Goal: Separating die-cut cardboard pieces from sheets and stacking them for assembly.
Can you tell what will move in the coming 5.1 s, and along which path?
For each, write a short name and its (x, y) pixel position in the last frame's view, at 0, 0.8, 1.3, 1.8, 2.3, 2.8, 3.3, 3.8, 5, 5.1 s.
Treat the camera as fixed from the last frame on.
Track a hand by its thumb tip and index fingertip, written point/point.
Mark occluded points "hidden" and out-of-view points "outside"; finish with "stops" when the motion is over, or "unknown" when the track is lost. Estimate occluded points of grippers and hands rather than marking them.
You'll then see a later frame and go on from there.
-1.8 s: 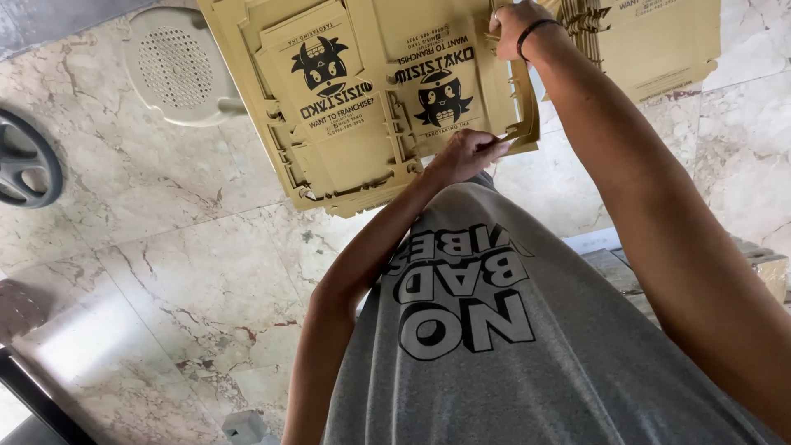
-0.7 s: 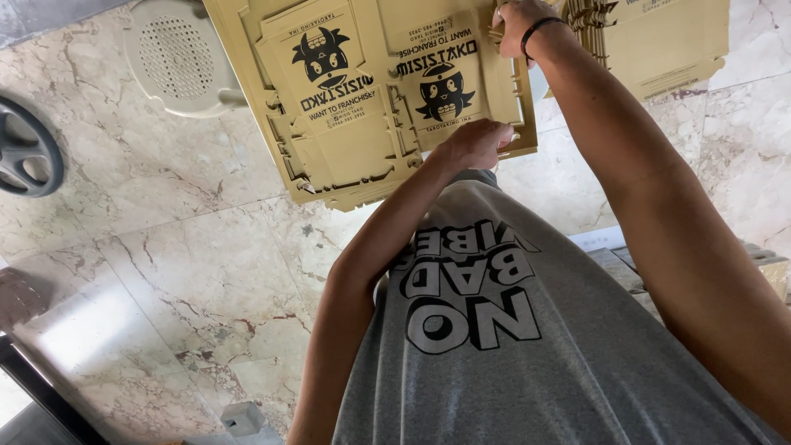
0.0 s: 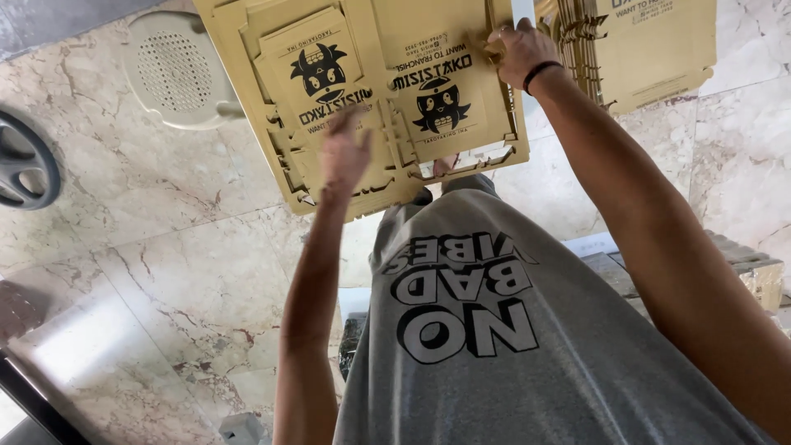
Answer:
cardboard offcut frame: (371, 77) (388, 74) (392, 75) (389, 78) (378, 69) outside outside outside outside outside
bunch of die-cut box blanks: (331, 105) (331, 105) (331, 105) (331, 105) (331, 105) (331, 105) (331, 105) (331, 105) (347, 111) (357, 116)
left hand: (371, 129)/(363, 105) (278, 135)/(276, 101) (266, 135)/(275, 103) (273, 132)/(278, 109) (230, 136)/(244, 107) outside outside outside (357, 217)/(341, 201) (351, 225)/(337, 209)
right hand: (504, 69)/(491, 39) (506, 56)/(492, 26) (517, 48)/(495, 27) (516, 44)/(491, 25) (535, 5)/outside outside outside outside (407, 149)/(417, 137) (418, 140)/(427, 138)

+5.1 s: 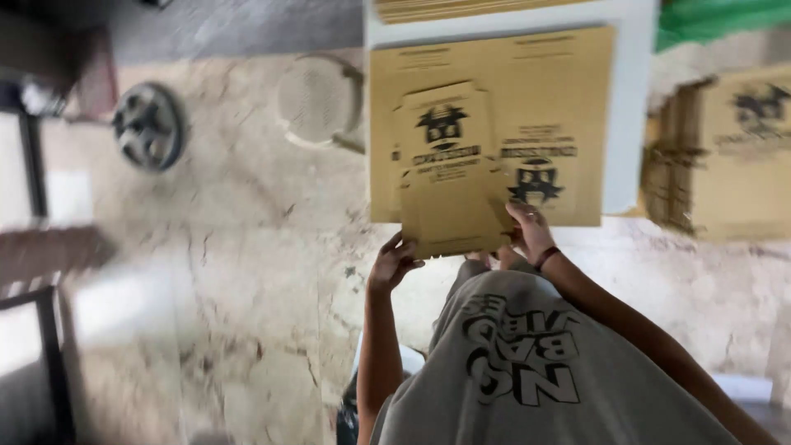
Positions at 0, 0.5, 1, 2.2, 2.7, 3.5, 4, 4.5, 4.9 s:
bunch of die-cut box blanks: (450, 171) (560, 198) outside (743, 156) stops
printed die-cut cardboard sheet: (501, 131) (501, 131) (501, 131) (470, 125) (459, 113) (456, 106) (470, 115) (480, 168) (484, 155)
left hand: (413, 261)/(405, 242) (535, 270)/(509, 245) (580, 267)/(573, 238) (361, 193)/(349, 185) (375, 191)/(365, 182) (364, 185)/(356, 168) (357, 188)/(359, 180) (395, 233)/(371, 204) (536, 226)/(557, 174)
right hand: (503, 203)/(510, 205) (602, 234)/(607, 220) outside (579, 204)/(590, 193) (576, 194)/(582, 201) (583, 188)/(591, 197) (570, 201)/(566, 206) (570, 249)/(564, 252) (542, 237)/(548, 243)

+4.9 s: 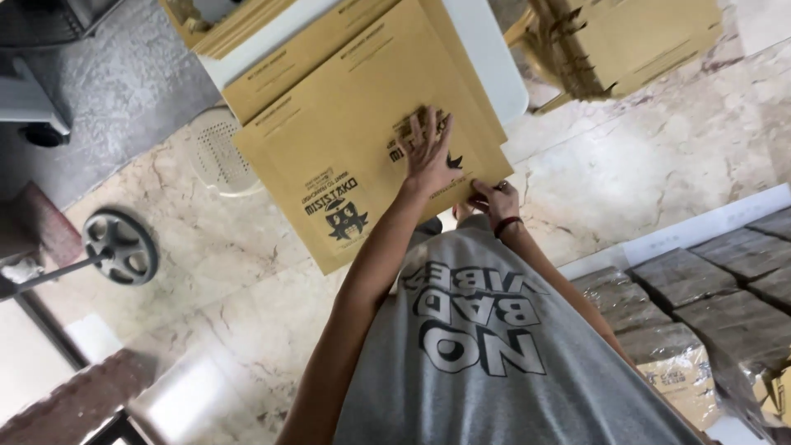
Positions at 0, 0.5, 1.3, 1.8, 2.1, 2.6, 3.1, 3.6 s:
printed die-cut cardboard sheet: (373, 136) (367, 123) (368, 128) (366, 124) (361, 132) (359, 131) (368, 144) (357, 133)
left hand: (459, 173)/(450, 116) (466, 180)/(453, 117) (448, 179)/(454, 124) (463, 170)/(455, 122) (424, 115)/(429, 58) (443, 83)/(427, 42) (433, 91)/(424, 39) (444, 95)/(424, 44)
right hand: (472, 179)/(484, 181) (475, 186)/(481, 189) (480, 190)/(482, 186) (501, 143)/(502, 160) (456, 131)/(482, 147) (461, 79)/(459, 106) (472, 82)/(471, 98) (459, 74)/(459, 98)

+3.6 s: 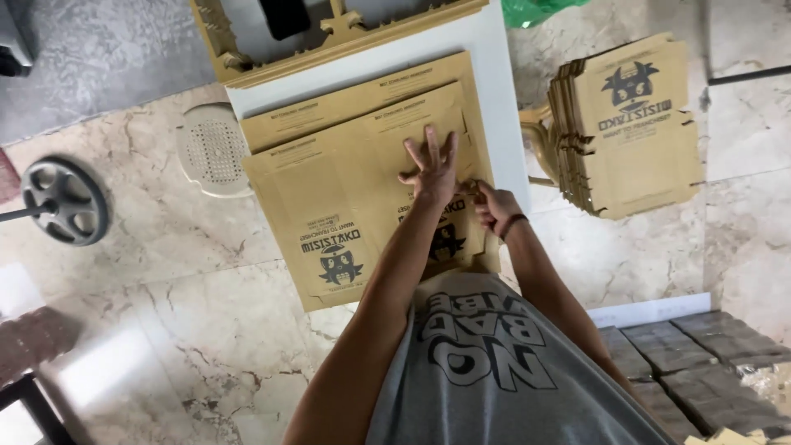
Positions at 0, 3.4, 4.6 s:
printed die-cut cardboard sheet: (368, 198) (324, 259) (386, 206)
left hand: (457, 183)/(452, 135) outside (387, 276)/(369, 222)
right hand: (478, 179)/(473, 201) (396, 348)/(401, 348) (386, 278)/(398, 280)

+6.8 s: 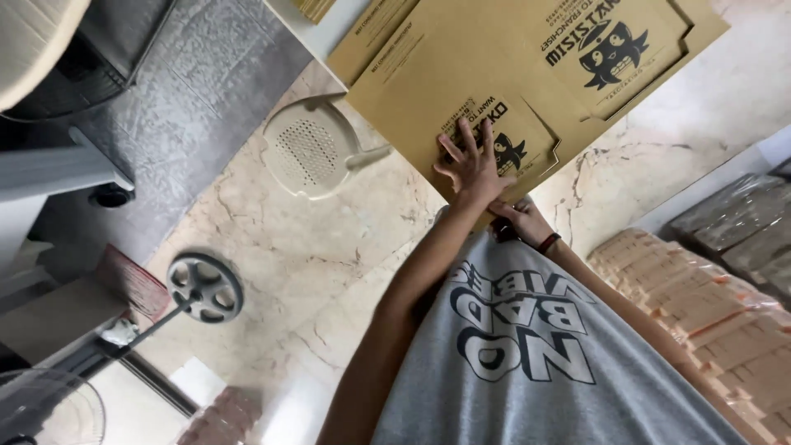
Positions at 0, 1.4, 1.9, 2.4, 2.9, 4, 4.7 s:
printed die-cut cardboard sheet: (531, 68) (496, 55) (451, 55) (449, 48) (450, 43) (448, 53) (482, 61)
left hand: (513, 177)/(485, 120) (419, 162)/(445, 172) (405, 153)/(429, 165) (403, 147)/(421, 156) (411, 148)/(428, 154) (371, 117)/(402, 117) (443, 175)/(452, 169)
right hand: (491, 205)/(491, 213) (429, 148)/(458, 155) (411, 148)/(445, 153) (411, 148)/(442, 155) (405, 149)/(439, 141) (416, 145)/(421, 136) (520, 107)/(578, 116)

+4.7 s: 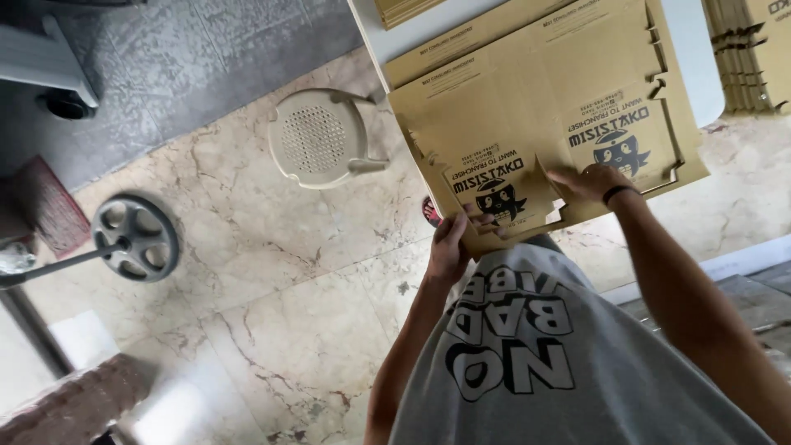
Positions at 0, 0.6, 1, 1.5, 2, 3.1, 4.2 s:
printed die-cut cardboard sheet: (544, 126) (550, 112) (554, 106) (554, 103) (555, 110) (550, 107) (549, 96)
left hand: (467, 208)/(473, 206) (497, 143)/(482, 119) (522, 138)/(499, 94) (527, 135)/(500, 93) (523, 139)/(498, 94) (555, 133)/(533, 153) (544, 129)/(565, 138)
right hand: (549, 173)/(587, 197) (544, 154)/(574, 174) (546, 155)/(542, 167) (551, 126)/(539, 159) (551, 127)/(553, 149) (561, 152)/(573, 174) (556, 115)/(595, 128)

